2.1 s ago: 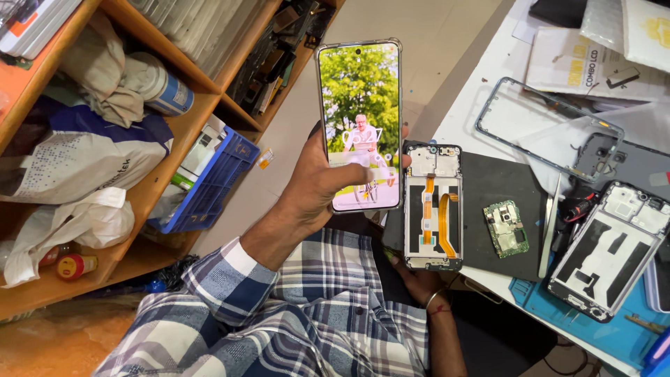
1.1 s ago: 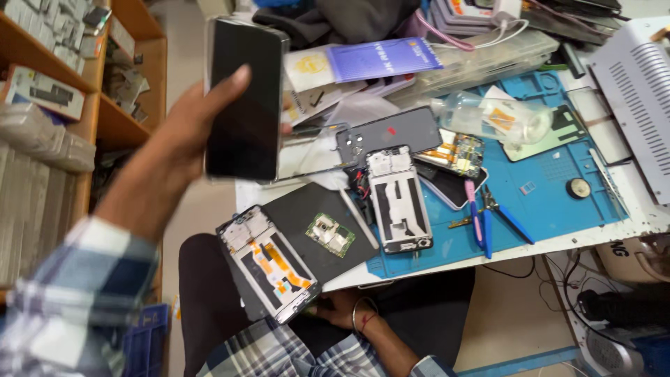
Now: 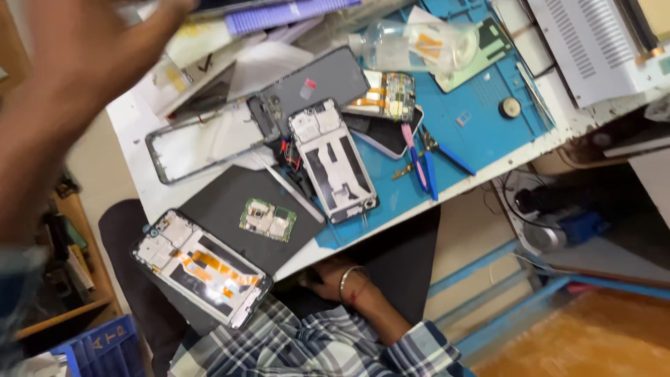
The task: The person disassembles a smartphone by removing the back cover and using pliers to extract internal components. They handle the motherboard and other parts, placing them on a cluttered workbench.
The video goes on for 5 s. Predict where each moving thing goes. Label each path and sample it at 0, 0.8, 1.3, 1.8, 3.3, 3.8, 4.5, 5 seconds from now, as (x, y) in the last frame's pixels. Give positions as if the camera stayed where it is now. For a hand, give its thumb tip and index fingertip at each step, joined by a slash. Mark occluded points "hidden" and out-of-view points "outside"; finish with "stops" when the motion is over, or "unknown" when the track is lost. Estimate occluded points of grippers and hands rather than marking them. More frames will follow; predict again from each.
phone chassis with orange flex cables: (202, 269) (196, 262) (183, 264) (187, 270) (199, 282) (174, 291) (159, 295) (43, 302)
blue-handled cutting pliers: (434, 154) hidden hidden hidden (305, 270) (362, 241) (380, 250) (290, 202)
left hand: (173, 21)/(155, 10) (163, 242)/(139, 229) (144, 251)/(130, 236) (132, 262)/(137, 243) (185, 236)/(188, 217) (132, 238)/(197, 192) (99, 228)/(204, 198) outside/(118, 176)

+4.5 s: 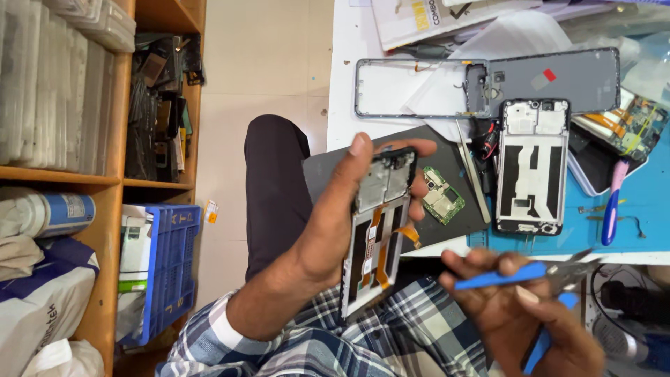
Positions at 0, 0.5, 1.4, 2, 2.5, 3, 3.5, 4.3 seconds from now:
phone chassis with orange flex cables: (377, 230) (416, 200) (410, 199) (407, 203) (407, 218) (414, 210) (422, 213) (415, 234)
blue-handled cutting pliers: (546, 281) (508, 190) (493, 190) (489, 208) (488, 227) (477, 211) (479, 198) (522, 200)
left hand: (356, 139)/(432, 150) (321, 203)/(444, 92) (268, 287)/(432, 66) (284, 325)/(421, 78) (316, 343)/(433, 99) (315, 290)/(429, 93) (302, 244)/(450, 105) (309, 125)/(453, 130)
right hand: (522, 281)/(496, 254) (497, 220)/(524, 137) (472, 226)/(528, 92) (478, 227)/(528, 96) (505, 225)/(516, 139) (516, 208)/(523, 146) (519, 207)/(526, 147) (490, 218)/(535, 138)

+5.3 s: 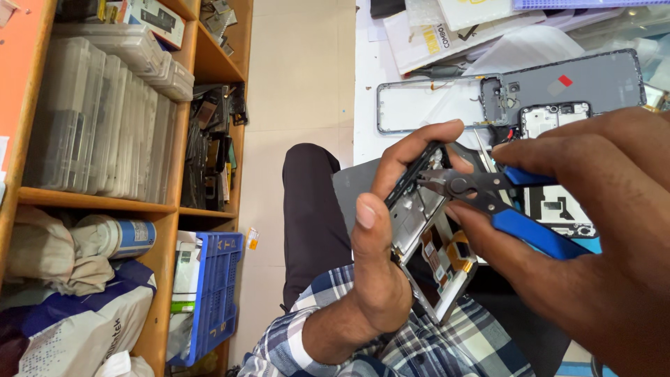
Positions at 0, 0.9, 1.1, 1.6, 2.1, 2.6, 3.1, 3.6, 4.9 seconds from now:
phone chassis with orange flex cables: (431, 232) (436, 230) (434, 229) (436, 229) (437, 230) (439, 237) (432, 255) (435, 246) (441, 247)
blue-handled cutting pliers: (494, 199) (496, 202) (491, 203) (495, 201) (489, 208) (484, 201) (513, 225) (516, 197) (494, 192)
left hand: (357, 199)/(446, 137) (360, 212)/(446, 141) (355, 214)/(442, 137) (361, 218)/(448, 139) (372, 224)/(443, 142) (358, 199)/(452, 145) (345, 162)/(472, 165) (343, 163)/(464, 161) (390, 197)/(462, 149)
right hand: (467, 229)/(506, 152) (476, 237)/(505, 159) (473, 238)/(505, 160) (477, 238)/(505, 158) (488, 237)/(505, 164) (505, 217)/(503, 159) (518, 250)/(520, 173) (497, 223)/(521, 153) (514, 217)/(512, 145)

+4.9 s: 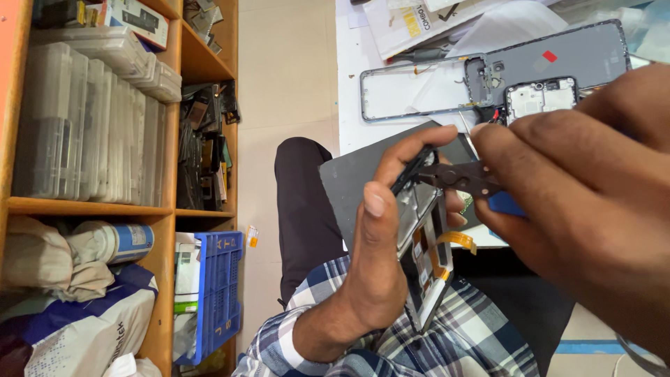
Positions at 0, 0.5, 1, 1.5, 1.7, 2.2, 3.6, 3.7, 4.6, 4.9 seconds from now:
phone chassis with orange flex cables: (423, 239) (417, 240) (410, 245) (417, 241) (419, 239) (420, 229) (418, 250) (420, 249) (411, 247) (401, 218)
blue-handled cutting pliers: (477, 181) (467, 179) (484, 207) (492, 177) (488, 176) (457, 175) (503, 190) (497, 190) (461, 193) (491, 249)
left hand: (365, 191)/(444, 139) (343, 170)/(441, 141) (334, 150)/(463, 151) (338, 154)/(458, 138) (342, 158)/(452, 137) (374, 192)/(434, 130) (332, 165)/(469, 151) (340, 173)/(469, 150) (363, 204)/(436, 146) (338, 221)/(420, 128)
right hand: (498, 205)/(492, 133) (492, 201)/(485, 143) (486, 209)/(487, 160) (496, 203)/(500, 134) (495, 198)/(497, 129) (499, 197)/(482, 124) (512, 206)/(507, 144) (506, 205)/(504, 143) (484, 221)/(481, 160) (461, 265)/(446, 247)

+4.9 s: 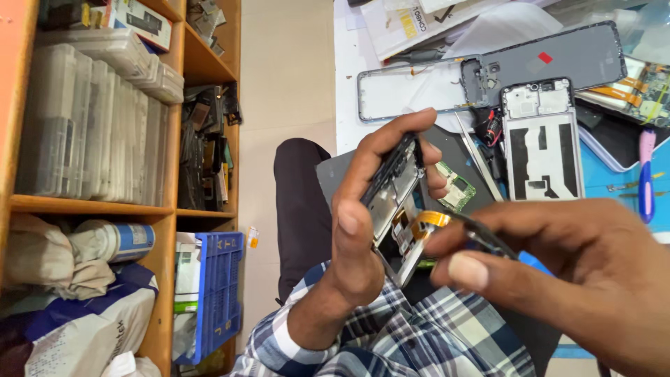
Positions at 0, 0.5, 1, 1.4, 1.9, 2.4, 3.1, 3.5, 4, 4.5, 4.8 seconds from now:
phone chassis with orange flex cables: (400, 212) (413, 218) (418, 217) (425, 221) (411, 219) (414, 247) (412, 258) (423, 263) (415, 249) (417, 243) (422, 228)
blue-handled cutting pliers: (494, 243) (466, 265) (468, 259) (477, 261) (464, 248) (564, 219) (577, 198) (546, 217) (668, 226) (635, 279) (509, 218)
left hand: (334, 214)/(419, 123) (351, 271)/(461, 142) (389, 284)/(459, 137) (407, 298)/(464, 142) (357, 273)/(453, 147) (311, 167)/(455, 158) (332, 143)/(454, 160) (356, 154)/(480, 171) (349, 162)/(454, 168) (350, 168)/(458, 158) (339, 218)/(443, 145)
right hand: (464, 260)/(449, 242) (444, 284)/(429, 284) (438, 280)/(445, 297) (437, 286)/(460, 310) (443, 258)/(461, 246) (480, 217)/(486, 216) (518, 210)/(502, 185) (540, 216)/(537, 167) (587, 230)/(584, 176) (544, 279)/(543, 214) (501, 240)/(511, 151)

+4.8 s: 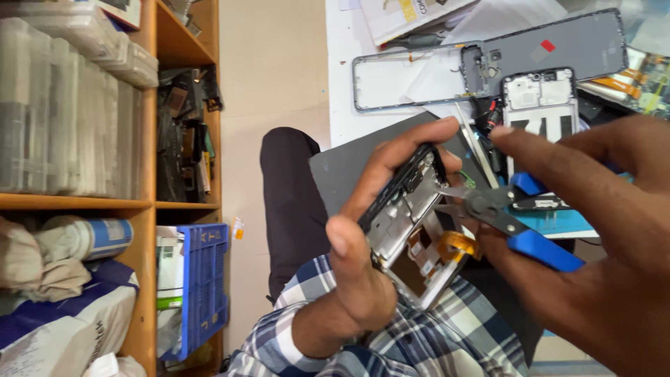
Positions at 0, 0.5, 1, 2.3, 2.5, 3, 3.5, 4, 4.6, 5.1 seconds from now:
phone chassis with orange flex cables: (416, 227) (433, 250) (438, 272) (395, 247) (398, 241) (394, 247) (391, 244) (406, 250) (427, 270) (432, 264)
blue-handled cutting pliers: (505, 215) (513, 193) (609, 210) (477, 237) (482, 237) (475, 248) (476, 251) (470, 237) (576, 214) (519, 210)
left hand: (324, 220)/(438, 135) (297, 180)/(431, 161) (284, 224)/(479, 167) (271, 300)/(409, 135) (291, 308)/(409, 136) (302, 295)/(411, 144) (300, 289)/(409, 143) (296, 269)/(425, 156) (317, 173)/(441, 156) (325, 171)/(444, 160)
right hand: (494, 237)/(510, 144) (480, 194)/(493, 112) (500, 207)/(538, 112) (461, 261)/(491, 143) (455, 260)/(497, 154) (459, 263)/(489, 171) (472, 263)/(490, 187) (482, 251)/(488, 181) (533, 228)/(557, 157) (499, 231)/(517, 149)

